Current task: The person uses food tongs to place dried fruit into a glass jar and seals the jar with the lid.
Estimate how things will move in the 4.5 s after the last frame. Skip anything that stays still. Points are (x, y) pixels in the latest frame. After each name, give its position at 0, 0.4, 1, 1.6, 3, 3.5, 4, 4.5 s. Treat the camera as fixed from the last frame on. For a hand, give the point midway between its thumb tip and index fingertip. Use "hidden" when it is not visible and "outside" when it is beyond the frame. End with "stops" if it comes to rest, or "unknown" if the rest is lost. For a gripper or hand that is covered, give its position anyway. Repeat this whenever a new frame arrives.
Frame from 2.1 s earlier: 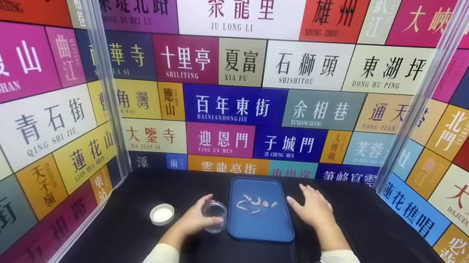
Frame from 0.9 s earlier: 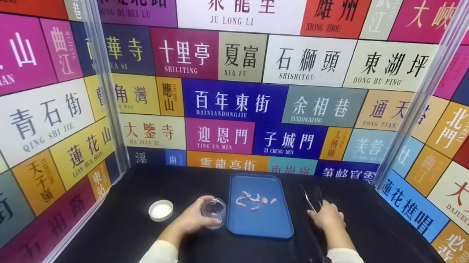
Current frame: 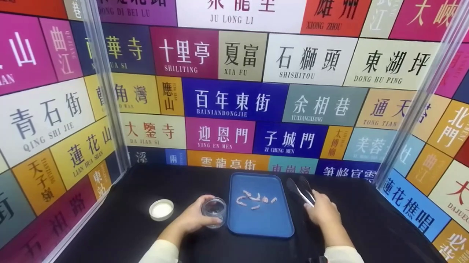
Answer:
metal tongs with black tips: (302, 192) (294, 193) (288, 200) (285, 201) (258, 196) (244, 199) (239, 202) (239, 200)
right hand: (315, 193) (306, 195) (300, 201) (298, 203) (269, 195) (256, 199) (251, 202) (252, 200)

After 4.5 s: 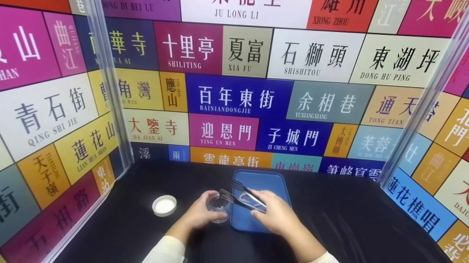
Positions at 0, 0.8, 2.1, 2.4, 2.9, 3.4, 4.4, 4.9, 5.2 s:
metal tongs with black tips: (243, 197) (267, 190) (281, 198) (282, 198) (282, 198) (282, 196) (262, 191) (246, 195) (240, 199)
right hand: (255, 197) (281, 190) (294, 199) (294, 199) (294, 200) (293, 197) (272, 191) (256, 195) (250, 199)

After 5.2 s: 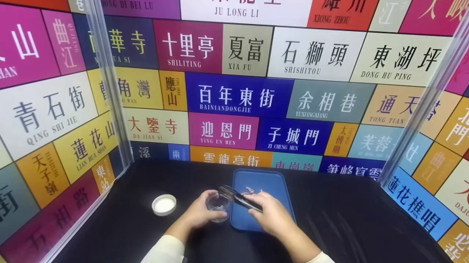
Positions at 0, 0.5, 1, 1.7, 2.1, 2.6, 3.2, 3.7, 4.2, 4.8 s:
metal tongs with black tips: (240, 199) (237, 200) (237, 199) (260, 190) (270, 192) (275, 195) (275, 196) (276, 195) (277, 195) (272, 189)
right hand: (250, 198) (247, 201) (250, 199) (273, 192) (284, 193) (288, 197) (289, 198) (290, 198) (291, 197) (284, 192)

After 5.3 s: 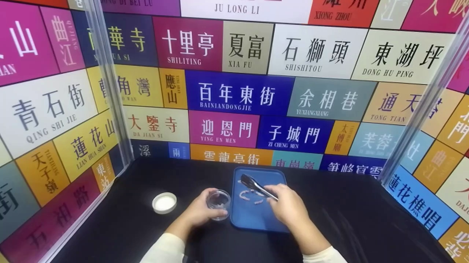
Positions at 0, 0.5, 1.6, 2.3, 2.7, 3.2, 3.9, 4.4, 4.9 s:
metal tongs with black tips: (259, 188) (245, 193) (240, 195) (248, 190) (259, 186) (265, 190) (272, 195) stops
right hand: (270, 189) (257, 194) (252, 195) (261, 190) (273, 188) unknown

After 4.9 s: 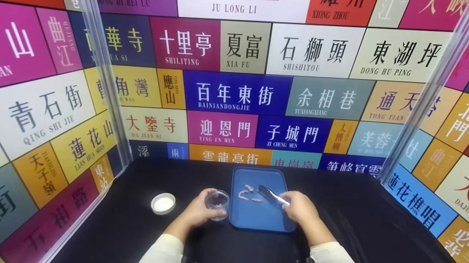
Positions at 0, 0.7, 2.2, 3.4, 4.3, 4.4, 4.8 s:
metal tongs with black tips: (273, 196) (273, 192) (248, 194) (241, 196) (246, 192) (248, 192) (259, 189)
right hand: (287, 200) (285, 196) (261, 195) (252, 198) (260, 193) (262, 193) (273, 190)

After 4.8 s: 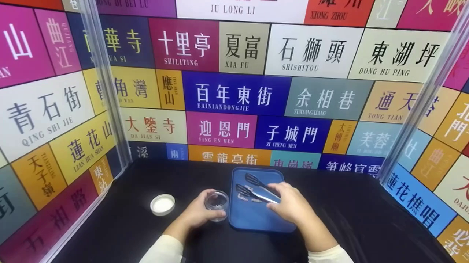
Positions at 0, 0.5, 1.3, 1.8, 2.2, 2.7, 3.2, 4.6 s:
metal tongs with black tips: (258, 190) (265, 194) (271, 199) (273, 197) (273, 196) (271, 192) (261, 191) (238, 199)
right hand: (272, 191) (280, 196) (285, 200) (287, 200) (287, 199) (283, 194) (273, 193) (249, 200)

